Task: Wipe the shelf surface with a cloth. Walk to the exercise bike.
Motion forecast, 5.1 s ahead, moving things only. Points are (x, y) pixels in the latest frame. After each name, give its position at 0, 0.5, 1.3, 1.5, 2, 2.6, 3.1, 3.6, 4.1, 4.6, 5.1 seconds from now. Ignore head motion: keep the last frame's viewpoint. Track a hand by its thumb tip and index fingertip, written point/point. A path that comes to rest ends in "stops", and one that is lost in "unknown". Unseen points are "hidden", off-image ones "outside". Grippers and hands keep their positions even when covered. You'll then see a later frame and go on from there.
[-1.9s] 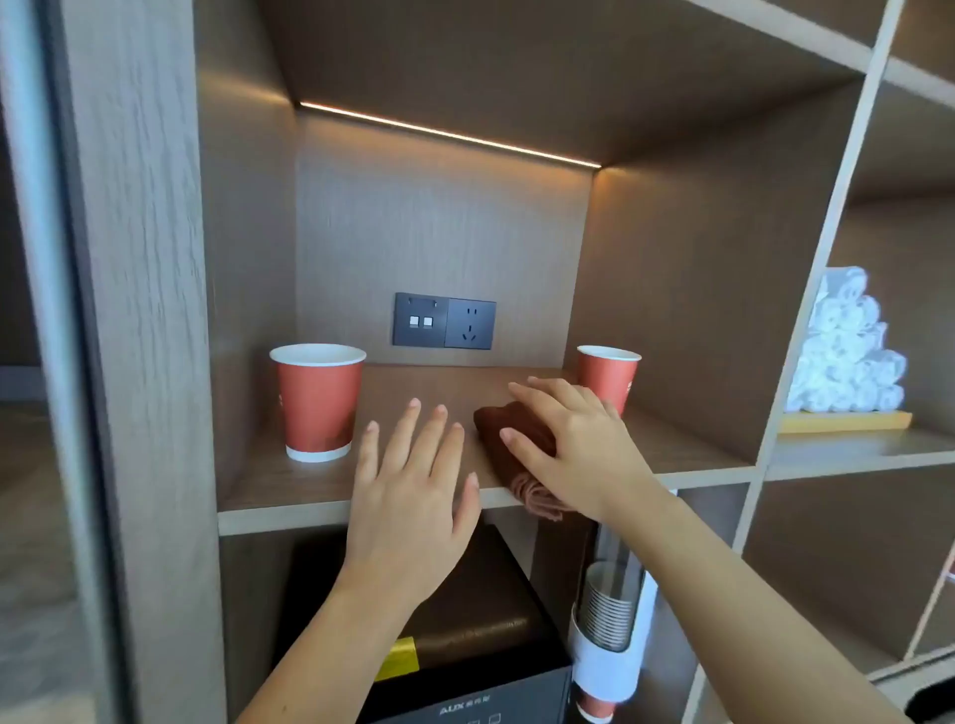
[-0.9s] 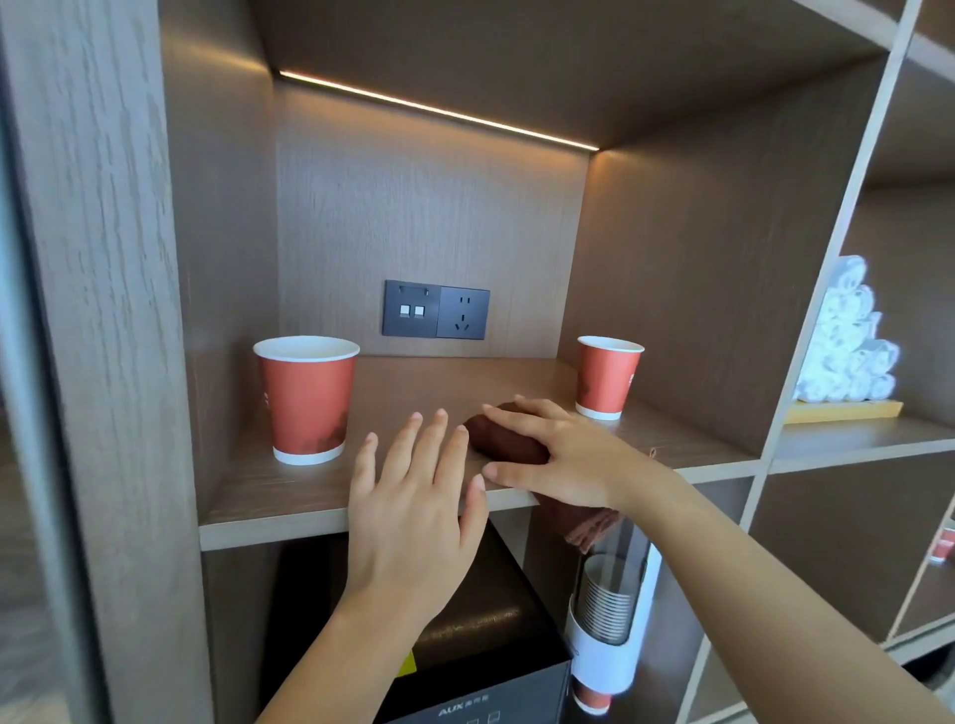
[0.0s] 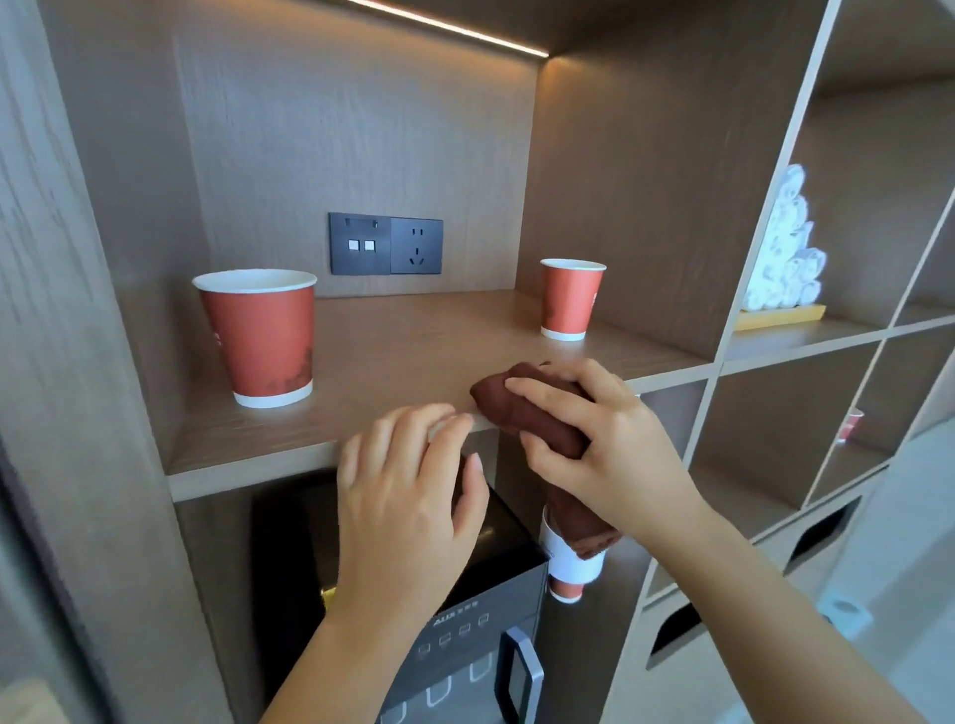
brown cloth: (555, 433) (675, 617) hidden hidden hidden hidden hidden hidden hidden hidden hidden
left hand: (463, 449)/(461, 420) (576, 597)/(565, 561) unknown
right hand: (525, 430)/(509, 380) (646, 595)/(630, 537) unknown

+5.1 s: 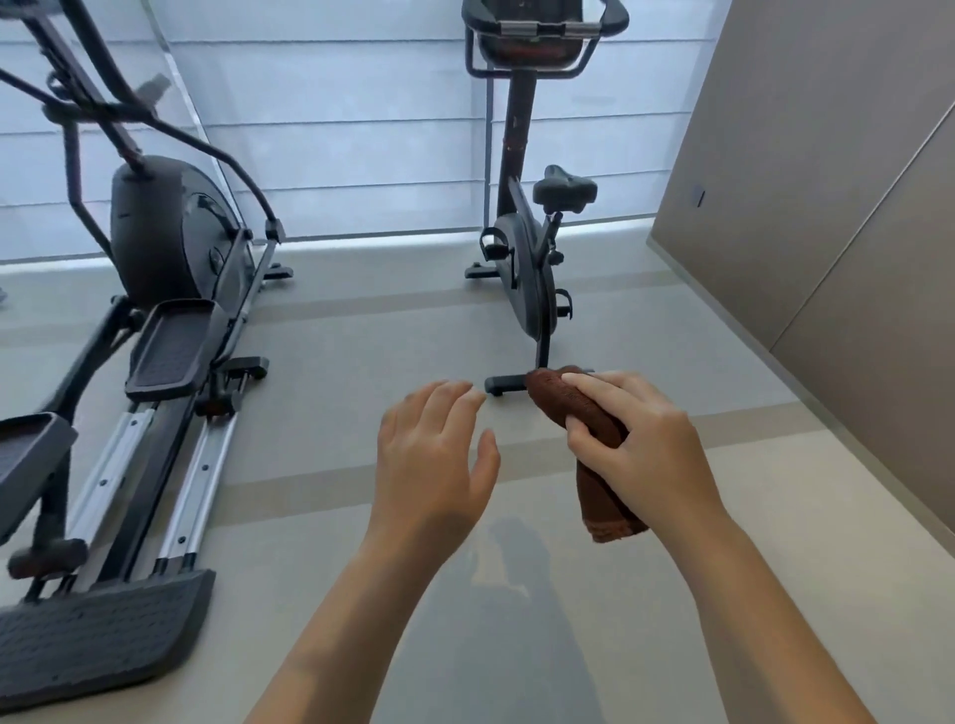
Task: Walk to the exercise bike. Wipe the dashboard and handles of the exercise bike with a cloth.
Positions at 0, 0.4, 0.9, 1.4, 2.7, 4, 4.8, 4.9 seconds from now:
brown cloth: (597, 433) (548, 292) (474, 162) (467, 113) (464, 0) (486, 6) stops
left hand: (482, 433)/(476, 399) (475, 292)/(471, 279) (424, 163)/(421, 156) (433, 117)/(429, 111) (444, 11)/(446, 4) (466, 15)/(468, 2) stops
right hand: (569, 421)/(562, 374) (531, 285)/(526, 259) (462, 158)/(459, 142) (457, 110)/(456, 97) outside (479, 9)/outside stops

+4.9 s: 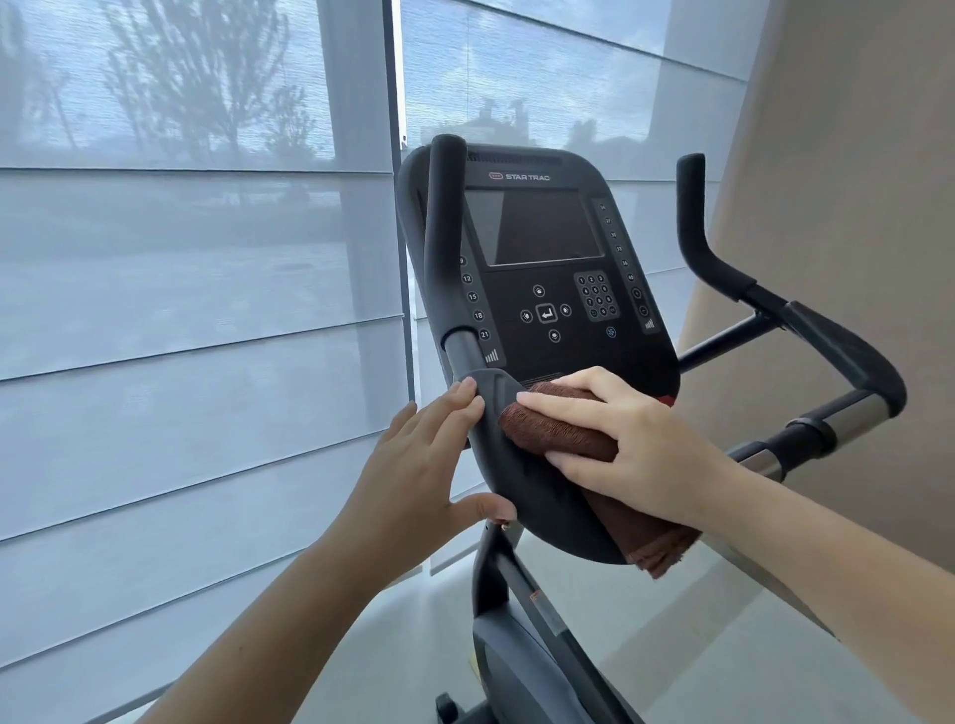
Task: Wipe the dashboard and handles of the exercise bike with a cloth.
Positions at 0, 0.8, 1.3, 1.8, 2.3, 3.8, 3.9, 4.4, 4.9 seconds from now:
brown cloth: (600, 457) (571, 413) (610, 440) (524, 420) (521, 417) (486, 459) (489, 467) (556, 535) (609, 451)
left hand: (518, 501)/(481, 400) (520, 510)/(480, 406) (508, 492)/(476, 402) (476, 436)/(488, 357) (467, 418)/(495, 362) (475, 440)/(490, 366) (469, 442)/(490, 367) (474, 445)/(490, 367) (484, 436)/(490, 369)
right hand: (546, 452)/(512, 387) (518, 401)/(500, 342) (561, 430)/(531, 367) (488, 415)/(473, 351) (489, 399)/(501, 340) (460, 457)/(465, 403) (467, 465)/(469, 408) (537, 516)/(546, 457) (579, 408)/(587, 348)

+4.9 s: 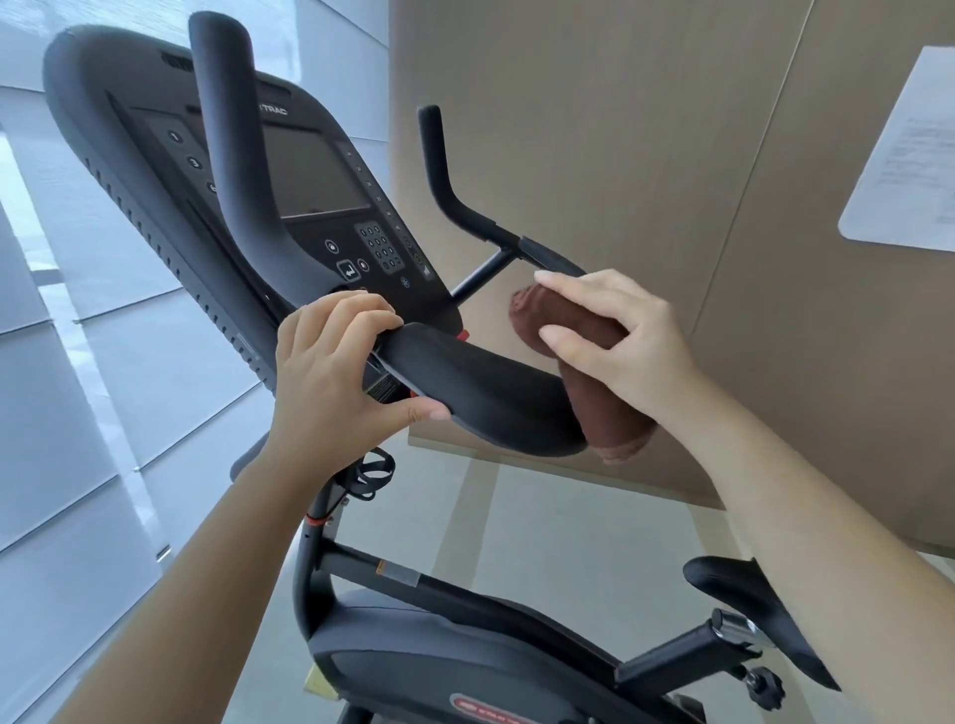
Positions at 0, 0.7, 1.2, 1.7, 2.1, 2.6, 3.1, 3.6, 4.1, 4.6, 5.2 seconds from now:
brown cloth: (585, 355) (629, 391) (539, 364) (390, 231) (284, 161) (317, 146) (389, 272) (348, 254) (356, 272) (270, 176) (209, 163)
left hand: (458, 390)/(396, 328) (477, 402)/(392, 329) (477, 403)/(390, 314) (335, 307)/(254, 195) (316, 295)/(232, 149) (327, 288)/(235, 149) (318, 294)/(227, 159) (308, 299)/(225, 172) (311, 302)/(225, 176) (244, 282)/(221, 182) (223, 266)/(231, 232)
right hand: (543, 330)/(533, 274) (580, 390)/(548, 352) (486, 359)/(451, 309) (342, 176)/(334, 119) (232, 118)/(246, 36) (286, 101)/(287, 26) (327, 277)/(286, 222) (291, 264)/(240, 210) (297, 286)/(248, 220) (231, 156)/(207, 63) (188, 143)/(170, 61)

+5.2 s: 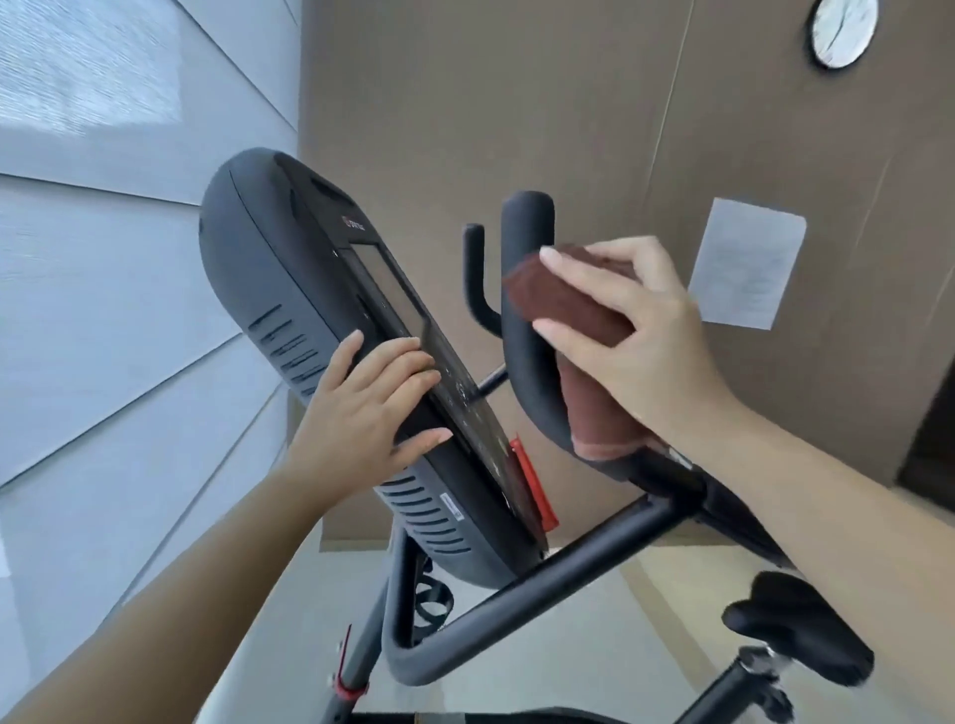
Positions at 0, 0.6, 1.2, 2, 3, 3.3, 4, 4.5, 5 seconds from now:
brown cloth: (588, 343) (572, 373) (564, 425) (706, 477) (735, 471) (767, 488) (803, 494) (826, 507) (758, 476)
left hand: (447, 421)/(422, 378) (441, 422)/(419, 379) (437, 424)/(419, 384) (472, 428)/(449, 386) (708, 498)/(610, 383) (736, 515)/(646, 433) (756, 505)/(649, 456) (834, 520)/(740, 467) (807, 521)/(765, 505)
right hand: (541, 319)/(547, 244) (527, 351)/(521, 282) (551, 453)/(524, 413) (652, 472)/(615, 430) (693, 498)/(646, 432) (729, 496)/(695, 452) (777, 527)/(757, 457) (817, 529)/(808, 501) (752, 480)/(734, 447)

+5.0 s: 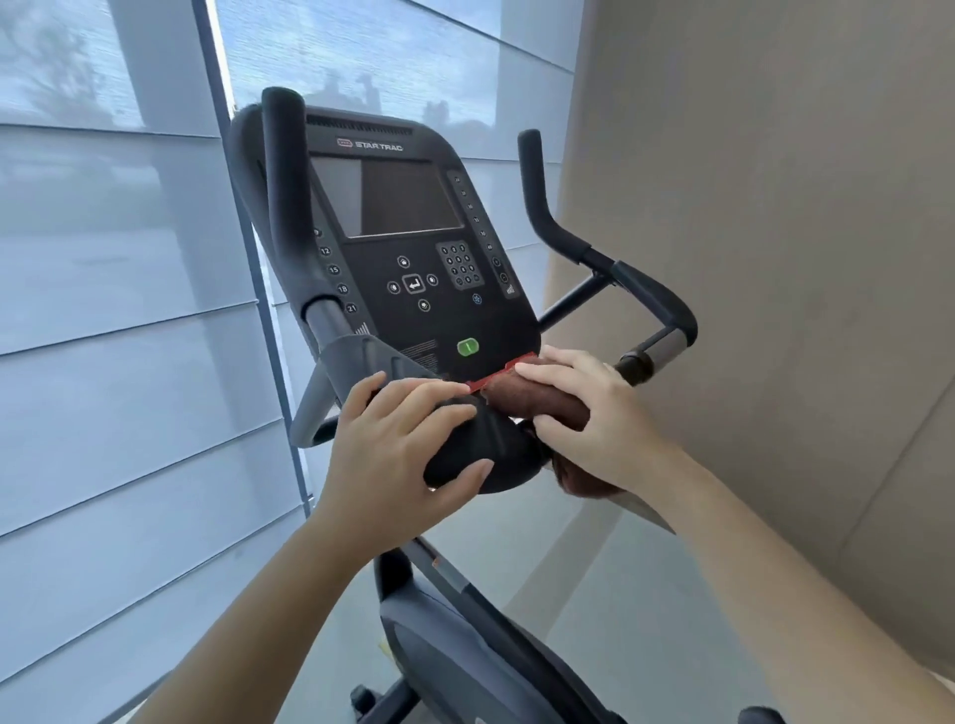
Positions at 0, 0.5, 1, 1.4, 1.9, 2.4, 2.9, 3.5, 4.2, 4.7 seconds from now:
brown cloth: (555, 415) (577, 396) (554, 407) (577, 389) (588, 388) (585, 404) (613, 387) (665, 348) (677, 335) (658, 345)
left hand: (488, 452)/(469, 419) (488, 443)/(472, 419) (486, 439)/(472, 421) (480, 434)/(468, 418) (490, 420)/(471, 421) (487, 423)/(477, 421) (500, 422)/(482, 422) (609, 390)/(608, 382) (629, 370)/(621, 382) (613, 371)/(615, 388)
right hand: (534, 412)/(512, 360) (553, 376)/(547, 360) (535, 388)/(527, 371) (543, 377)/(537, 369) (579, 379)/(567, 359) (570, 400)/(572, 375) (606, 374)/(604, 354) (662, 335)/(655, 322) (672, 321)/(656, 312) (634, 336)/(614, 328)

